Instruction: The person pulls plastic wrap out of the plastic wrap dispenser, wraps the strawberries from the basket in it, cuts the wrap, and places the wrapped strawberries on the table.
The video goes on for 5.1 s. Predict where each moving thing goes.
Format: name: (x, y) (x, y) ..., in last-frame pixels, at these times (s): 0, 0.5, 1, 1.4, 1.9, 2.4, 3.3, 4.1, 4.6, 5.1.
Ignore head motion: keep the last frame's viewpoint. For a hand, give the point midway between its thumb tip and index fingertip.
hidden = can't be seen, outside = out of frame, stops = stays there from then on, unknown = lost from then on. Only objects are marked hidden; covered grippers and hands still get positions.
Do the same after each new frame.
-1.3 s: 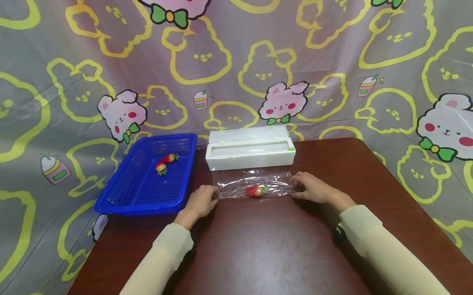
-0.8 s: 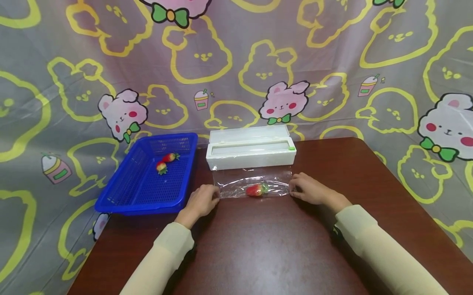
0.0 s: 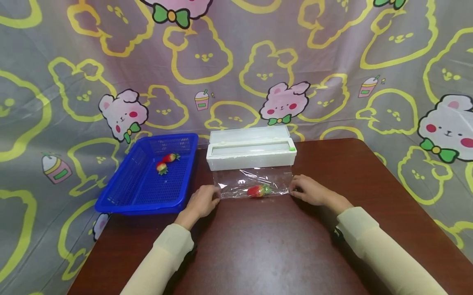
red strawberry: (258, 191) (258, 192) (257, 189) (257, 188) (256, 186) (255, 183) stops
left hand: (219, 199) (220, 198) (219, 194) (218, 193) (219, 187) (220, 183) (217, 180) (240, 182) (240, 184) (235, 184)
right hand: (291, 194) (289, 192) (291, 190) (292, 189) (291, 184) (290, 181) (290, 174) (272, 181) (272, 184) (277, 182)

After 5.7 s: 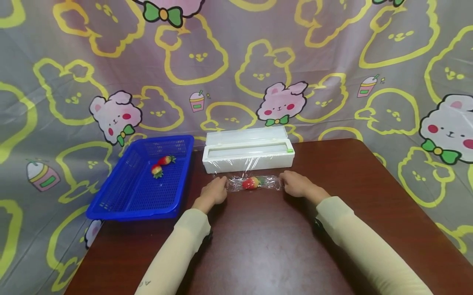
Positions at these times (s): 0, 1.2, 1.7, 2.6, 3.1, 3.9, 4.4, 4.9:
sheet of clear plastic wrap: (252, 180) (251, 185) (248, 184) (247, 186) (248, 189) (251, 164) stops
left hand: (224, 189) (219, 191) (218, 191) (215, 192) (213, 193) (215, 191) (230, 177) (242, 169)
right hand: (284, 185) (288, 187) (289, 186) (292, 187) (293, 187) (298, 175) (287, 153) (287, 154)

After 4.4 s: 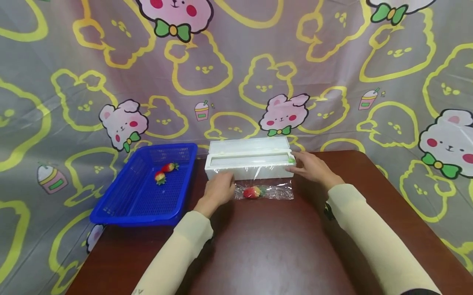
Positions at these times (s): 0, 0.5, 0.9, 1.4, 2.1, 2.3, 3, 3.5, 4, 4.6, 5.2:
left hand: (231, 184) (244, 177) (268, 171) (293, 161) (290, 161) (290, 161) (246, 162) (212, 164) (220, 165) (225, 168) (224, 164)

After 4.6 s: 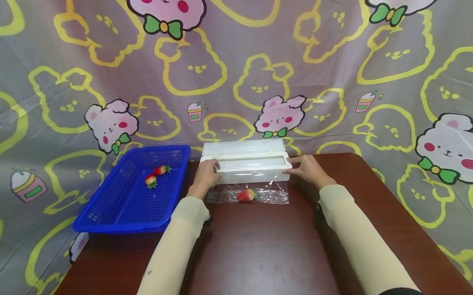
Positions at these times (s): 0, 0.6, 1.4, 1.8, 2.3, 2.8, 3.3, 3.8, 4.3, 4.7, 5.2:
sheet of clear plastic wrap: (248, 193) (248, 193) (243, 211) (243, 207) (249, 207) (246, 207) (245, 207) (243, 207) (242, 210) (242, 213) (246, 213)
left hand: (219, 172) (218, 167) (217, 203) (214, 202) (213, 200) (211, 199) (210, 198) (210, 202) (208, 204) (209, 210) (213, 207)
right hand: (285, 167) (287, 160) (281, 203) (282, 204) (282, 203) (282, 202) (283, 202) (282, 202) (286, 202) stops

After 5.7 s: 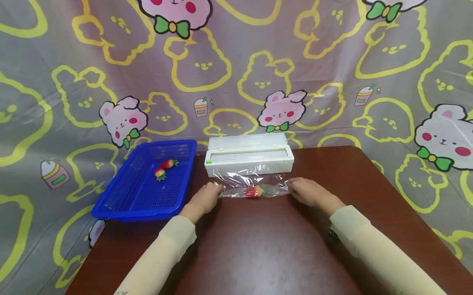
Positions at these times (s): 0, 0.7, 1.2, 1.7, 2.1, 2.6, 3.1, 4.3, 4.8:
red strawberry: (254, 192) (255, 200) (255, 201) (255, 203) (254, 200) (254, 197) stops
sheet of clear plastic wrap: (253, 186) (254, 193) stops
left hand: (218, 195) (219, 206) (219, 207) (216, 205) (215, 200) (217, 198) (216, 198) (237, 200) (227, 203)
right hand: (292, 194) (295, 204) (292, 203) (292, 202) (293, 198) (291, 194) (290, 194) (275, 195) (281, 199)

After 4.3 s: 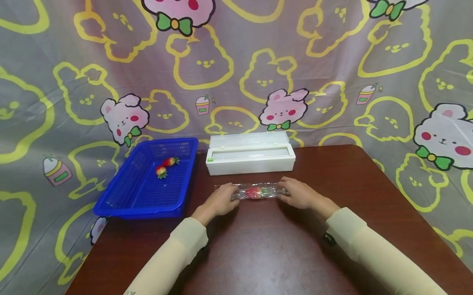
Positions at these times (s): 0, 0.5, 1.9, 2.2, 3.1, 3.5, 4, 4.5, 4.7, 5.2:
left hand: (239, 198) (228, 201) (221, 190) (221, 190) (238, 195) (223, 195) (222, 192) (235, 190) (235, 189) (242, 187)
right hand: (277, 194) (283, 197) (294, 191) (292, 189) (278, 193) (285, 194) (283, 190) (255, 188) (254, 190) (255, 194)

